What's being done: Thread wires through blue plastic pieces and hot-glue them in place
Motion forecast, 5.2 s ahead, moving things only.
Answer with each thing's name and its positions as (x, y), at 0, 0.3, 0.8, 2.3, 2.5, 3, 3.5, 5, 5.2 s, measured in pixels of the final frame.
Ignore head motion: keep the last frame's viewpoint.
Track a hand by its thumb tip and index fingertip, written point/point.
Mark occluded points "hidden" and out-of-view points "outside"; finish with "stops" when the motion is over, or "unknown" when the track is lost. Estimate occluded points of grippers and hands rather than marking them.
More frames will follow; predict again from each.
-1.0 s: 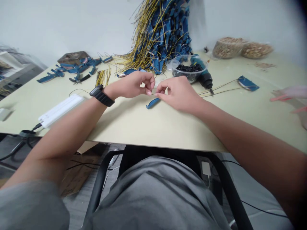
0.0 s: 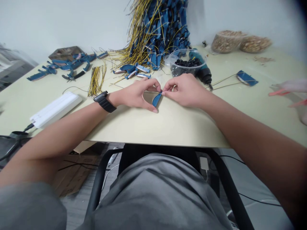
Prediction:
right hand: (158, 94)/(162, 95) (159, 95)/(162, 96) (160, 96)/(162, 96) (161, 93)/(161, 96) (164, 94)/(161, 96) stops

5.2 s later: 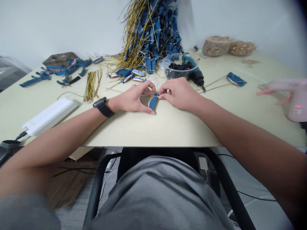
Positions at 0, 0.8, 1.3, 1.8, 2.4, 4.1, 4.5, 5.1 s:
thin yellow wire: (143, 96) (130, 93) stops
left hand: (153, 119)/(153, 93) (99, 88)/(103, 88) (95, 90)/(99, 92) (95, 87)/(99, 89) (100, 91)/(102, 90) (105, 39)/(107, 34) (139, 97)/(142, 92) (150, 114)/(152, 90)
right hand: (160, 95)/(158, 99) (160, 91)/(157, 91) (158, 93)/(158, 93) (157, 93)/(157, 93) (156, 93)/(158, 94) (159, 87)/(159, 89) (147, 98)/(151, 100) (153, 99)/(152, 102)

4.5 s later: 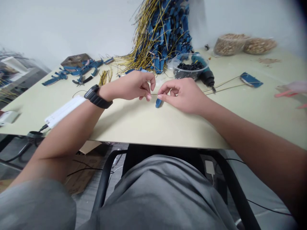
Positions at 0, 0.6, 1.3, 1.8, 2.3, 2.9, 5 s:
curved blue plastic piece: (159, 102) (159, 102) (162, 98) stops
thin yellow wire: (153, 94) (148, 98) (151, 100) (152, 100) (158, 101) stops
left hand: (147, 97)/(150, 92) (158, 113)/(160, 90) (166, 112)/(155, 102) (166, 110)/(157, 102) (162, 104)/(159, 102) (159, 103)/(157, 102) (162, 105)/(160, 91)
right hand: (156, 98)/(159, 100) (161, 99)/(160, 101) (163, 101)/(163, 104) (160, 103)/(164, 103) (161, 105)/(164, 105) (162, 104)/(164, 106) (162, 102)/(164, 103)

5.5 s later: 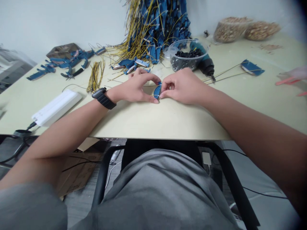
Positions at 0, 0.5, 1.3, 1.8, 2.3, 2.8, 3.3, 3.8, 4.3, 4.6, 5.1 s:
left hand: (159, 106)/(158, 86) (157, 109)/(161, 88) (159, 111)/(162, 90) (158, 112)/(163, 89) (159, 110)/(163, 89) (160, 110)/(163, 89) (159, 111)/(160, 94) (160, 108)/(160, 88) (162, 107)/(156, 95) (160, 97)/(156, 96) (158, 97)/(157, 96)
right hand: (158, 96)/(161, 96) (161, 90)/(167, 88) (160, 90)/(165, 88) (161, 90)/(165, 89) (165, 90)/(164, 89) (168, 90)/(168, 87) (159, 101)/(157, 99) (161, 98)/(161, 99) (162, 98)/(161, 101) stops

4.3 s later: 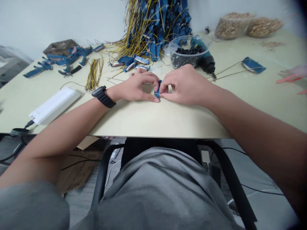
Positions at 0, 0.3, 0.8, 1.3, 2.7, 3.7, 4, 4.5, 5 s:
curved blue plastic piece: (158, 91) (158, 90) (158, 90) (158, 90) (160, 90) (156, 83) (161, 86) (165, 92) (167, 92)
thin yellow wire: hidden hidden hidden hidden (147, 84) (120, 107) (125, 105) (124, 107) hidden
thin yellow wire: (152, 93) hidden hidden hidden hidden (148, 129) (145, 126) (140, 122) (138, 122)
left hand: (162, 105)/(156, 93) (160, 96)/(156, 94) (157, 95)/(156, 94) (157, 94)/(155, 93) (161, 102)/(157, 88) (153, 84)/(154, 79) (156, 87)/(149, 88) (165, 91)/(154, 84) (182, 103)/(170, 84)
right hand: (162, 97)/(161, 99) (161, 97)/(161, 100) (160, 96)/(160, 100) (162, 95)/(160, 100) (165, 86)/(169, 92) (156, 84)/(159, 88) (164, 85)/(164, 90) (164, 85)/(170, 90) (172, 78)/(171, 83)

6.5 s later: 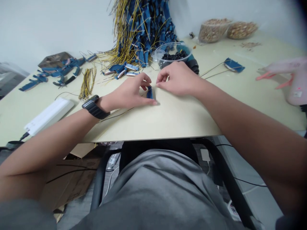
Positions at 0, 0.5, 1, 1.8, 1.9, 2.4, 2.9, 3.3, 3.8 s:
thin yellow wire: (118, 110) (139, 94) stops
left hand: (158, 107)/(151, 85) (154, 110)/(150, 88) (155, 110)/(152, 90) (154, 109)/(150, 93) (154, 109)/(151, 93) (154, 109)/(150, 93) (155, 109)/(151, 94) (153, 110)/(150, 90) (153, 109)/(150, 90)
right hand: (159, 84)/(155, 88) (152, 91)/(151, 91) (154, 90)/(152, 93) (153, 89)/(152, 93) (154, 89)/(152, 94) (155, 90)/(152, 95) (153, 92)/(152, 97) (154, 89)/(154, 96) (154, 89)/(152, 94)

